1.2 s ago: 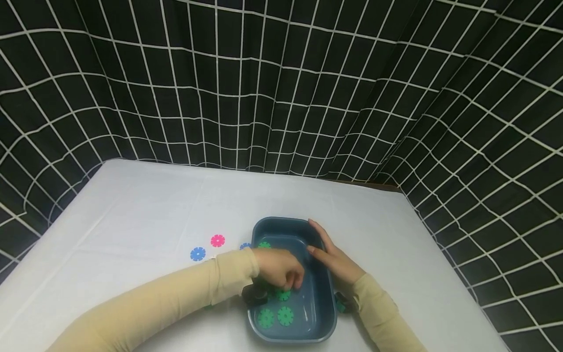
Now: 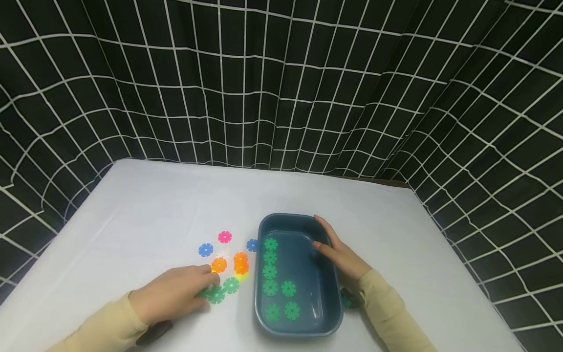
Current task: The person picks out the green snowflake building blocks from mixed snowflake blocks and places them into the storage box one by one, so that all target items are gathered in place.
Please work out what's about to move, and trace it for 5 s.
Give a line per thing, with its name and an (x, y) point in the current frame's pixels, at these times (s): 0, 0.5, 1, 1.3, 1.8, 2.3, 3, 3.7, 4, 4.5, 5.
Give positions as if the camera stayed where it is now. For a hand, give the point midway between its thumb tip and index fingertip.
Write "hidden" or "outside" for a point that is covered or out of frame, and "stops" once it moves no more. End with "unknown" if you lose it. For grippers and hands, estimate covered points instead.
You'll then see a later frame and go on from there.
green snowflake block: (204, 292) (201, 292) (201, 295) (232, 252) (287, 237) (290, 262) (286, 274) stops
green snowflake block: (216, 294) (216, 294) (216, 294) (216, 294) (216, 294) (216, 294) (216, 294) (216, 294) (216, 294) (218, 292) (241, 254)
left hand: (217, 300) (205, 297) (208, 295) (242, 260) (297, 239) (299, 263) (298, 260) (226, 299) (225, 301) (222, 298) (249, 254)

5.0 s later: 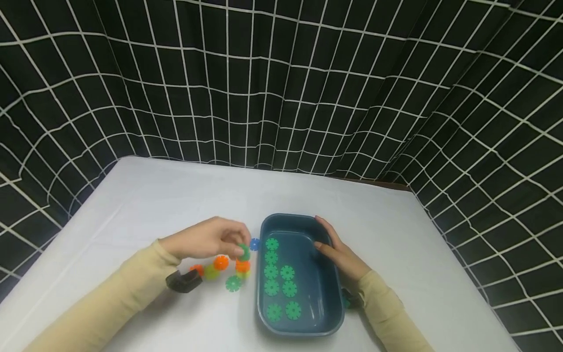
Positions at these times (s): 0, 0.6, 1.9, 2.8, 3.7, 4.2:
green snowflake block: (244, 252) (294, 245) (286, 259) stops
green snowflake block: (233, 284) (233, 284) (233, 284) (235, 283) (233, 248) (271, 209)
left hand: (251, 253) (302, 247) (297, 237) (242, 288) (245, 252) (282, 210)

